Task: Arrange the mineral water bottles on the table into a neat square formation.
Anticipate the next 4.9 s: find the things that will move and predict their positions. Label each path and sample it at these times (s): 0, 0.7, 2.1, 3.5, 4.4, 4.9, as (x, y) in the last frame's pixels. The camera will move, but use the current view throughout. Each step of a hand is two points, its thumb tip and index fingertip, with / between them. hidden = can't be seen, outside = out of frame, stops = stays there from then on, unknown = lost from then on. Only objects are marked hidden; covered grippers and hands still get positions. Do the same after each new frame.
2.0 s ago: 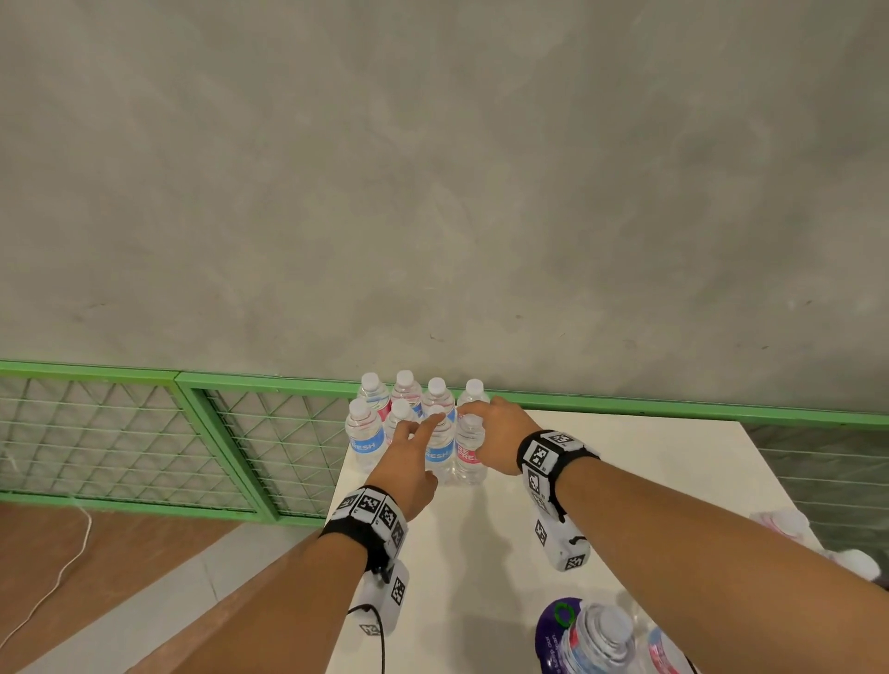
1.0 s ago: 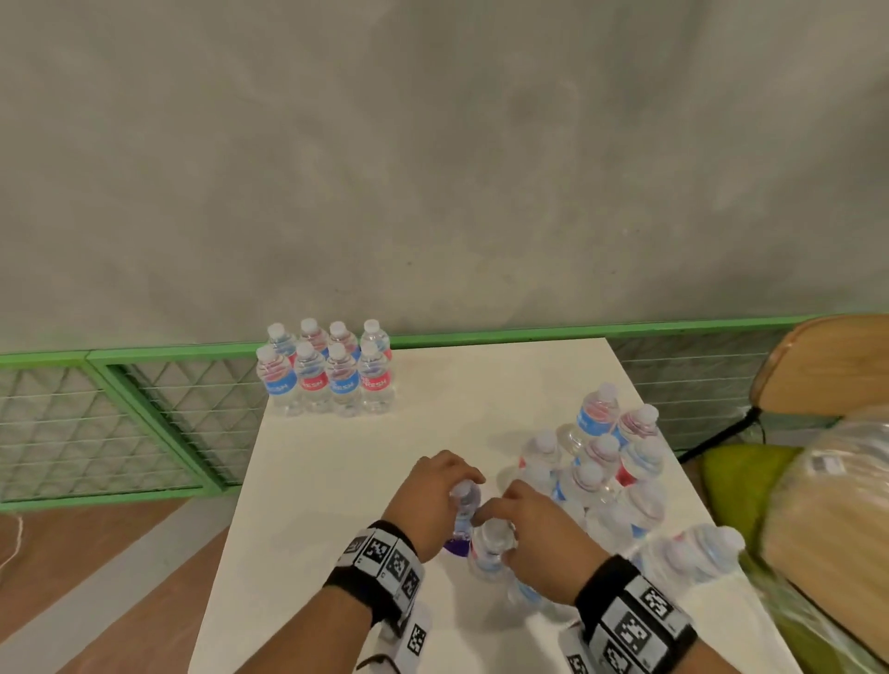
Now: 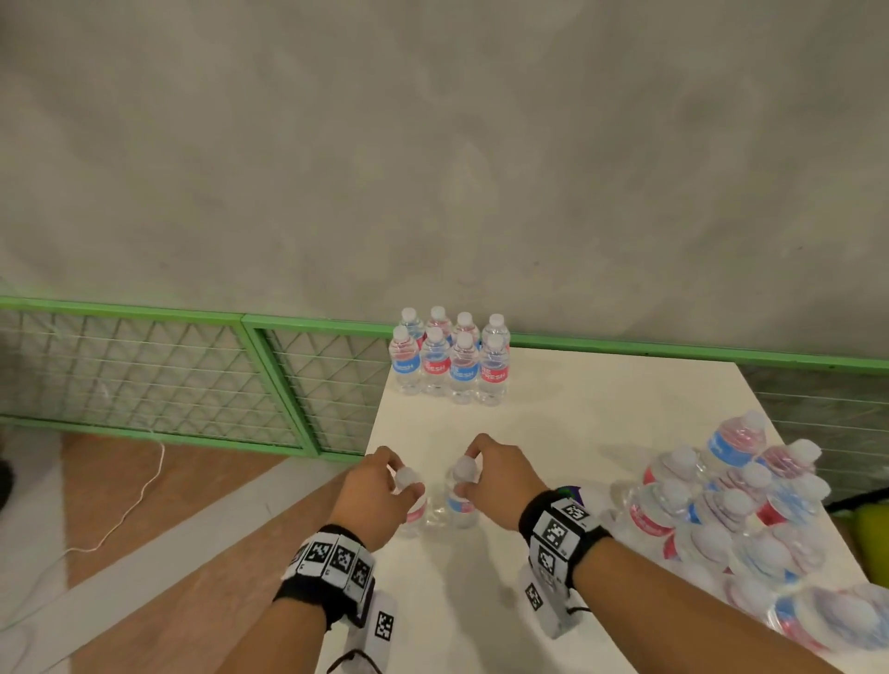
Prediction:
small water bottle: (411, 502) (408, 464) (404, 385) stops
small water bottle: (463, 493) (441, 465) (432, 379) stops
small water bottle: hidden hidden hidden (648, 587) (457, 499) (467, 426)
small water bottle: hidden hidden hidden (724, 622) (507, 497) (504, 425)
left hand: (422, 490)/(405, 476) (408, 471)/(408, 430) (403, 407)/(396, 363) (674, 589)/(659, 563) (473, 513)/(465, 468) (477, 428)/(464, 395)
right hand: (459, 487)/(469, 462) (458, 463)/(425, 443) (443, 380)/(436, 342) (717, 627)/(723, 595) (501, 493)/(514, 476) (500, 417)/(510, 402)

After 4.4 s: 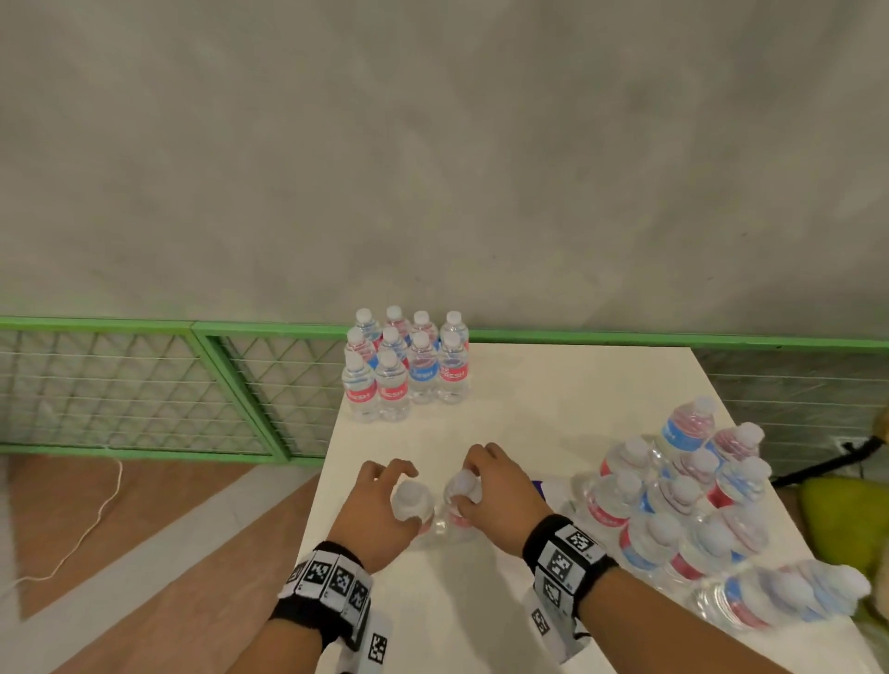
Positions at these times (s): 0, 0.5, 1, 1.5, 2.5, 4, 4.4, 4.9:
small water bottle: (413, 506) (424, 431) (425, 402) (423, 395) (422, 392) stops
small water bottle: (463, 500) (461, 428) (455, 402) (451, 393) (452, 391) (454, 384) stops
small water bottle: hidden hidden hidden hidden hidden (609, 520) (507, 513) (354, 517)
small water bottle: hidden hidden hidden hidden hidden (653, 560) (590, 542) (438, 528)
left hand: (428, 520)/(419, 474) (433, 430)/(420, 397) (418, 386)/(426, 366) (414, 381)/(424, 356) (413, 378)/(418, 347) (618, 526)/(621, 505) (532, 489)/(503, 477) (372, 487)/(332, 486)
right hand: (455, 498)/(468, 479) (456, 418)/(465, 402) (458, 395)/(450, 368) (457, 382)/(440, 360) (454, 382)/(445, 356) (675, 552)/(651, 522) (589, 541)/(605, 520) (427, 523)/(441, 500)

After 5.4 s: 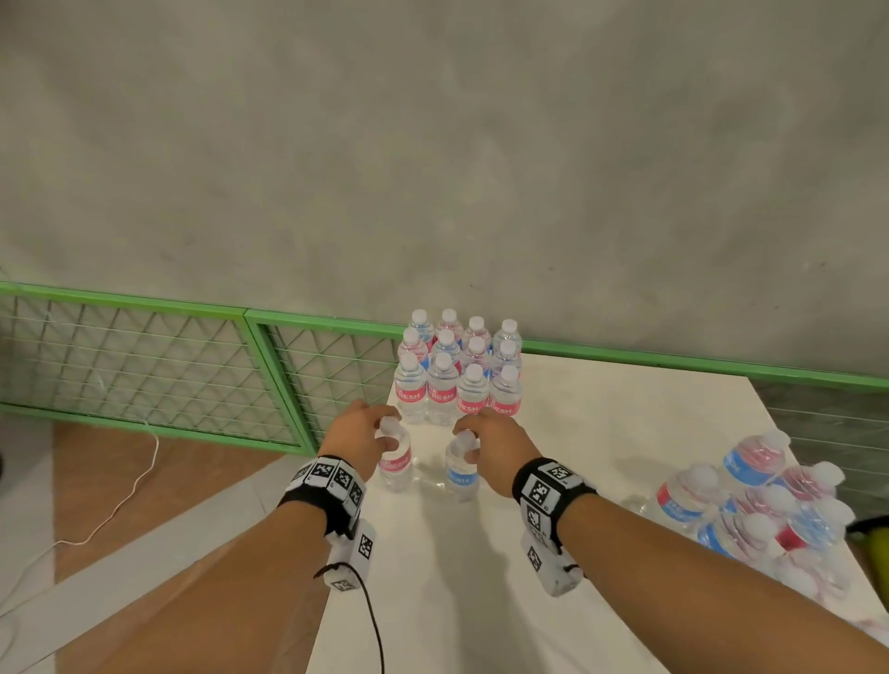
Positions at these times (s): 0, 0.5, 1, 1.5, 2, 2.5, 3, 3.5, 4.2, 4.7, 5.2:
small water bottle: (394, 454) (405, 420) (409, 416) (410, 416) (410, 415) (405, 407) stops
small water bottle: (463, 464) (444, 423) (439, 417) (442, 417) (438, 417) (444, 413) stops
small water bottle: (681, 499) (681, 499) (681, 499) (681, 499) (681, 499) (681, 499) (681, 499) (696, 511) (485, 451) (480, 439) (473, 435)
small water bottle: (772, 594) (772, 594) (772, 594) (772, 594) (772, 594) (772, 594) (772, 594) (783, 603) (758, 618) (567, 548) (520, 461)
left hand: (394, 444)/(398, 417) (389, 409)/(402, 376) (391, 402)/(407, 376) (393, 400)/(407, 376) (394, 400)/(409, 375) (407, 411)/(417, 389) (660, 525)/(683, 493) (711, 510)/(721, 493) (507, 441)/(482, 427) (508, 415)/(486, 393) (477, 414)/(489, 402)
right hand: (472, 452)/(457, 429) (458, 411)/(435, 386) (432, 402)/(442, 383) (449, 404)/(432, 386) (431, 404)/(439, 383) (491, 419)/(497, 408) (792, 580)/(794, 545) (804, 611)/(806, 559) (772, 632)/(766, 609) (585, 554)/(579, 527) (527, 455)/(527, 432)

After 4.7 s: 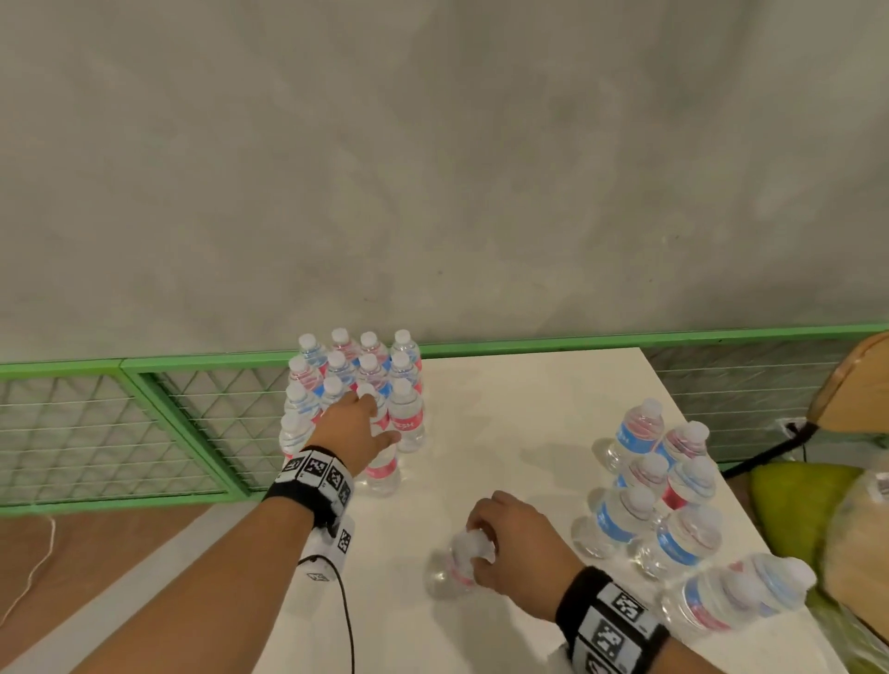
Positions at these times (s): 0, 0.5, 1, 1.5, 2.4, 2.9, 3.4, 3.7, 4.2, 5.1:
small water bottle: (465, 560) (420, 476) (407, 448) (410, 447) (408, 445) (412, 439) stops
small water bottle: (618, 520) (618, 520) (618, 520) (618, 520) (618, 520) (618, 520) (644, 535) (617, 588) (332, 565) (290, 491)
small water bottle: (678, 542) (678, 542) (678, 542) (678, 542) (678, 542) (678, 542) (718, 605) (698, 607) (534, 657) (358, 556)
left hand: (398, 433)/(376, 413) (366, 438)/(378, 422) (356, 444)/(384, 418) (364, 429)/(381, 409) (368, 443)/(376, 399) (589, 521)/(603, 480) (657, 545)/(664, 519) (608, 581)/(627, 554) (338, 558)/(326, 537) (294, 474)/(277, 459)
right hand: (474, 566)/(469, 539) (420, 471)/(420, 446) (408, 432)/(407, 411) (395, 435)/(412, 413) (409, 442)/(417, 403) (671, 553)/(670, 524) (726, 620)/(718, 571) (698, 619)/(687, 581) (545, 668)/(536, 635) (346, 558)/(348, 531)

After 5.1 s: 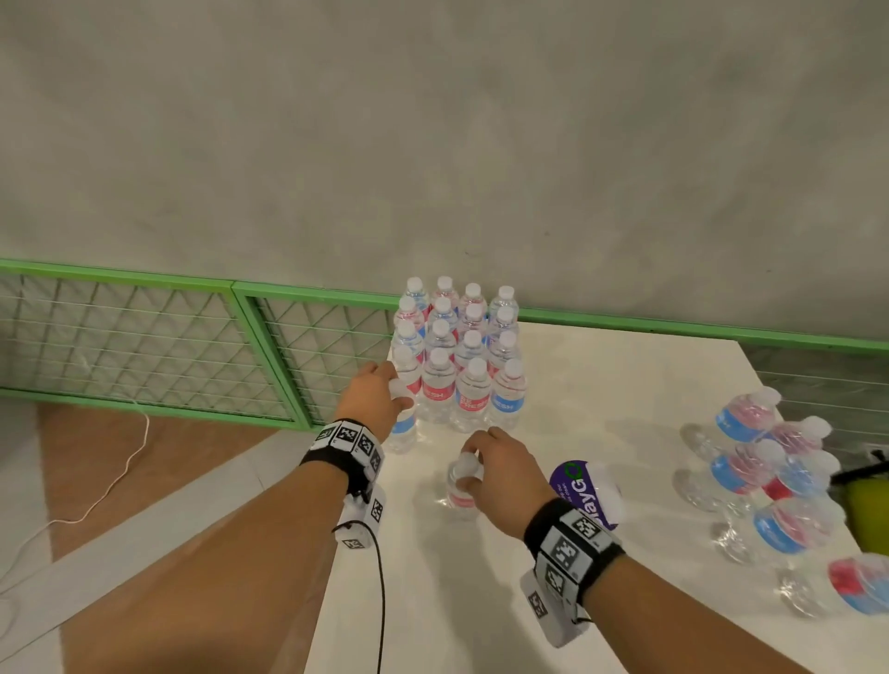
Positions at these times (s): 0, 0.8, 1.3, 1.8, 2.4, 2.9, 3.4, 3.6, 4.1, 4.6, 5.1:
small water bottle: (465, 482) (435, 418) (439, 413) stops
small water bottle: (736, 472) (736, 472) (736, 472) (736, 472) (736, 472) (736, 472) (736, 472) (736, 472) (717, 504) (525, 485) (473, 454)
small water bottle: (785, 528) (785, 528) (785, 528) (785, 528) (785, 528) (785, 528) (785, 528) (785, 528) (791, 536) (670, 549) (572, 550)
left hand: (408, 400)/(393, 384) (409, 401)/(394, 386) (411, 402)/(396, 386) (397, 408)/(401, 380) (403, 406)/(392, 379) (389, 411)/(400, 377) (687, 469)/(703, 430) (757, 490)/(774, 431) (732, 495)/(744, 475) (554, 471)/(538, 454) (486, 442)/(488, 413)
right hand: (462, 479)/(463, 456) (437, 417)/(424, 375) (435, 402)/(433, 375) (431, 411)/(430, 384) (433, 410)/(431, 380) (527, 433)/(525, 420) (852, 516)/(858, 489) (845, 549)/(850, 496) (830, 527)/(822, 493) (697, 549)/(693, 524) (586, 548)/(574, 521)

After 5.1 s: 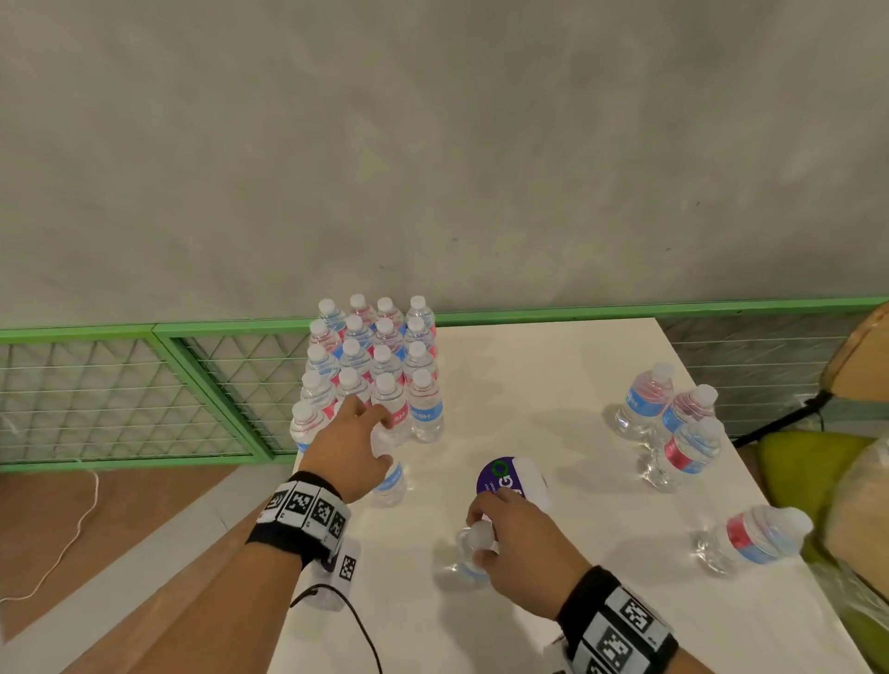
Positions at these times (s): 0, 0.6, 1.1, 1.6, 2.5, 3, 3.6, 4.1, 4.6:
small water bottle: (386, 470) (388, 442) (387, 440) stops
small water bottle: (476, 552) (468, 547) (434, 465) (421, 445) (422, 438) stops
small water bottle: (685, 452) (685, 452) (685, 452) (685, 452) (685, 452) (674, 479) (658, 518) (362, 524) (311, 490)
small water bottle: (753, 538) (753, 538) (753, 538) (753, 538) (753, 538) (753, 538) (736, 549) (523, 570) (391, 561)
left hand: (389, 457)/(390, 428) (377, 422)/(395, 403) (365, 445)/(379, 402) (364, 458)/(375, 402) (446, 439)/(472, 411) (724, 458)/(763, 420) (665, 515)/(670, 490) (371, 530)/(361, 507) (306, 471)/(293, 459)
right hand: (481, 549)/(470, 524) (468, 542)/(461, 517) (428, 455)/(439, 434) (421, 441)/(406, 415) (525, 454)/(524, 439) (806, 559)/(786, 503) (753, 548)/(747, 522) (542, 567)/(541, 543) (395, 558)/(384, 535)

